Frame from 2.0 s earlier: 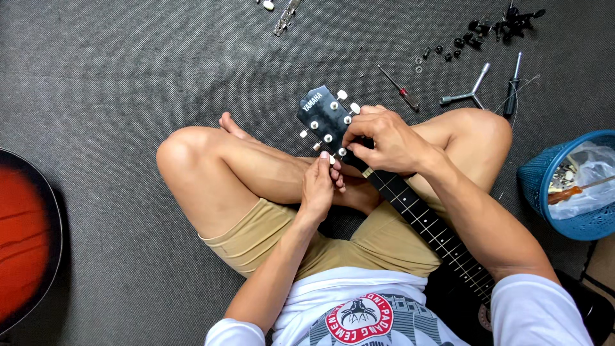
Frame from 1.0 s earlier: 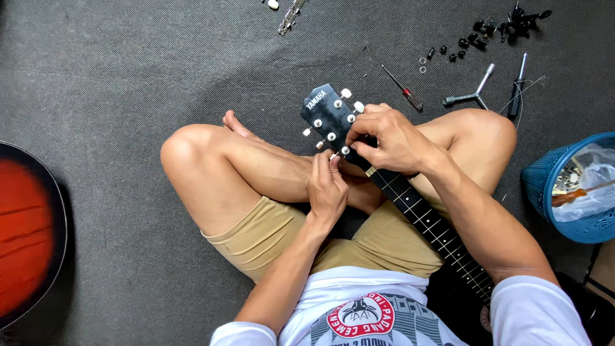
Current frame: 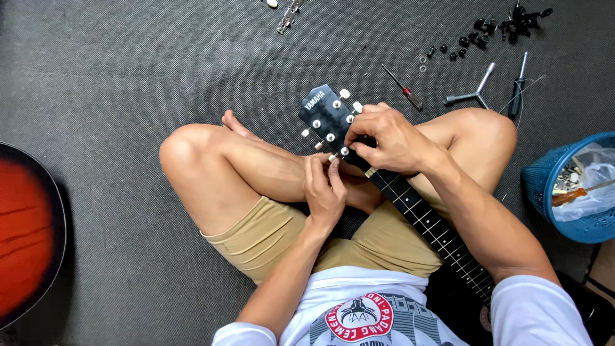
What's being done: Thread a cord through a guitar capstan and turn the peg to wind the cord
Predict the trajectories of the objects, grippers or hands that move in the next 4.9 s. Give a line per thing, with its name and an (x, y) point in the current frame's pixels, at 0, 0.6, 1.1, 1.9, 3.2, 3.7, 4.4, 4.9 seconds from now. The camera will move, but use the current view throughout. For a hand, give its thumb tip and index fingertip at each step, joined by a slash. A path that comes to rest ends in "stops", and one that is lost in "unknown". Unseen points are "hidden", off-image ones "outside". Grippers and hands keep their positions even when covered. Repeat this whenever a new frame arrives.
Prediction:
black Yamaha acoustic guitar: (410, 210) (409, 210) (412, 212) (350, 157) (343, 132) (347, 132) (349, 129) (351, 126)
left hand: (334, 159)/(332, 162) (330, 161)/(328, 157) (324, 151)/(338, 164) (333, 158)/(330, 160) (344, 154)/(343, 150) (345, 153)/(346, 148) (348, 150)/(347, 145) (348, 148)/(346, 143)

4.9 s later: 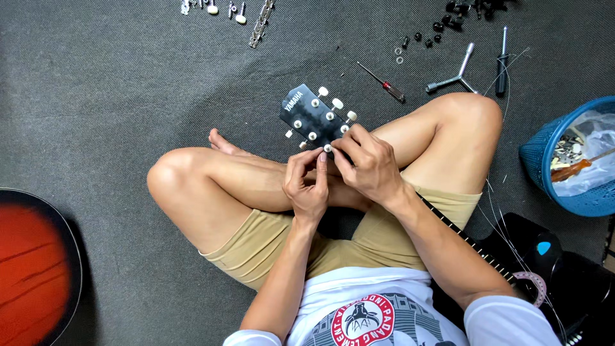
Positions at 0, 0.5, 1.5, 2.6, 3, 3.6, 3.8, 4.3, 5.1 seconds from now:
thin metal guitar string: (331, 145) (339, 140) stops
left hand: (323, 153)/(320, 148) (327, 149)/(326, 146) (336, 150)/(328, 137) (333, 147)/(332, 146) (332, 148)/(331, 145) (339, 144)/(337, 139) (339, 144)/(337, 140) (334, 148)/(331, 142) (338, 150)/(332, 149)
right hand: (335, 146)/(335, 146) (346, 140)/(343, 140) (346, 138)/(348, 136) (352, 139)/(349, 136) (349, 139)/(346, 137) (352, 140)/(347, 138) stops

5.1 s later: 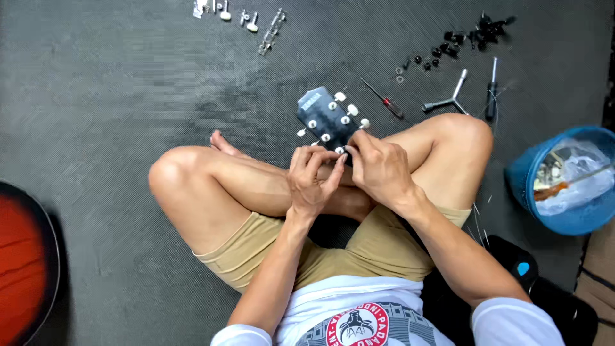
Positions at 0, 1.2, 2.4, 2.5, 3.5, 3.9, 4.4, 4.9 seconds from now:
black Yamaha acoustic guitar: (336, 131) (341, 128) (364, 160) stops
thin metal guitar string: (345, 148) (346, 146) (399, 262) (400, 263) (389, 249) (388, 238) (396, 259) (386, 249)
left hand: (343, 156)/(337, 155) (343, 150)/(343, 146) (375, 227)/(372, 222) (377, 230)/(374, 225) (381, 254)/(382, 248) (378, 249)/(373, 247) (377, 253)/(375, 247) (383, 253)/(384, 249)
right hand: (351, 148)/(354, 149) (352, 149)/(349, 149) (388, 218)/(385, 219) (390, 220)/(385, 223) (404, 255)/(402, 251) (404, 243)/(402, 244) (395, 232)/(398, 231) (382, 240)/(380, 245)

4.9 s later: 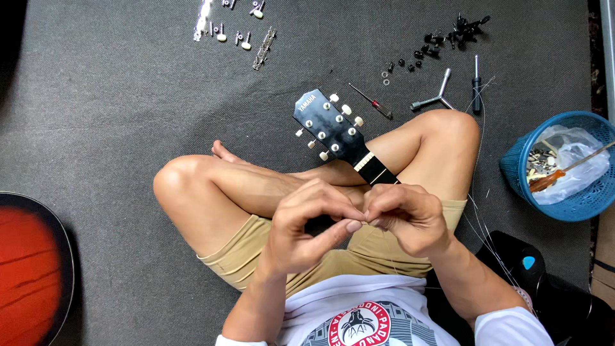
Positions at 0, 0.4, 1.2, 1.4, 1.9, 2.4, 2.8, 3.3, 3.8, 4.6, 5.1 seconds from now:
thin metal guitar string: (367, 221) (383, 248) (384, 234) (385, 234) (388, 239) (387, 239) (359, 201) (351, 199) (350, 193) (350, 188) (354, 183)
left hand: (362, 221)/(362, 217) (358, 210)/(358, 208) (356, 210)/(352, 208) (353, 208)/(353, 206) (361, 205)/(360, 191) (360, 202)/(357, 200) (356, 203)/(358, 202) (347, 198)/(348, 194) (343, 192)/(345, 189) (346, 188)/(348, 186) (349, 185)/(351, 184)
right hand: (365, 216)/(364, 221) (367, 215)/(365, 218) (379, 189)/(379, 189) (378, 193)/(379, 191) (372, 192)/(369, 195) (369, 197)/(365, 199) (360, 200)/(357, 199) (359, 200)/(358, 200) (357, 195)/(356, 194) (356, 190)/(356, 189) (362, 183)/(361, 184)

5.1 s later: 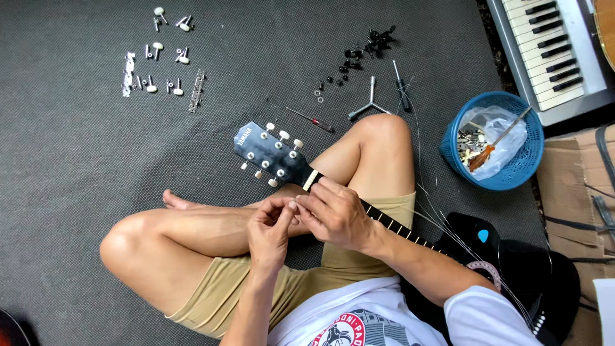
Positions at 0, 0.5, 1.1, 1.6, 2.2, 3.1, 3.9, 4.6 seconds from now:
thin metal guitar string: (295, 202) (299, 200) (301, 193) (304, 196) (302, 198) (295, 195) (290, 202) (284, 197)
left hand: (295, 204)/(297, 201) (298, 201)/(300, 200) (296, 199)/(296, 201) (292, 207)/(301, 213) (287, 207)/(297, 216) (285, 211)/(291, 213) (279, 197)/(281, 198) (265, 205)/(268, 211)
right hand: (297, 201)/(297, 202) (304, 200)/(300, 202) (305, 192)/(302, 192) (306, 194)/(301, 196) (308, 192)/(304, 194) (310, 183)/(305, 187) (299, 200)/(289, 186) (303, 180)/(294, 180)

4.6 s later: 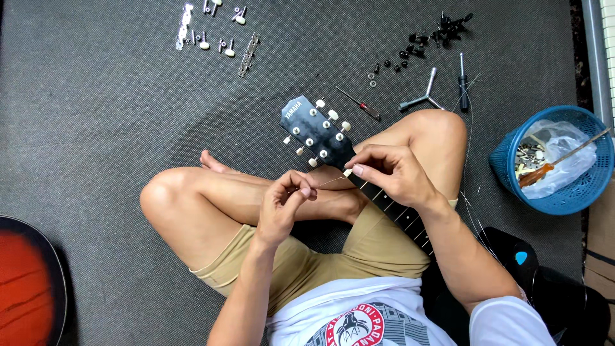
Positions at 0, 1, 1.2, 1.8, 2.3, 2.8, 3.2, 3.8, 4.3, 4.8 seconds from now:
thin metal guitar string: (330, 182) (336, 176) (344, 182) (344, 182) (347, 185) (337, 174) stops
left hand: (308, 186)/(310, 192) (332, 192)/(334, 194) (353, 197)/(352, 197) (363, 198)/(359, 201) (345, 185)/(347, 179) (332, 174)/(333, 176) (331, 172)/(333, 175) (331, 172)/(331, 172) (328, 173)/(332, 168) (331, 175)/(335, 169)
right hand: (354, 168)/(344, 166) (349, 170)/(342, 174) (347, 172)/(339, 174) (347, 182)/(345, 174) (351, 188)/(349, 178) (345, 174)/(338, 165) (341, 172)/(335, 163) (338, 159)/(335, 158) (341, 166)/(338, 165) (342, 165)/(338, 167)

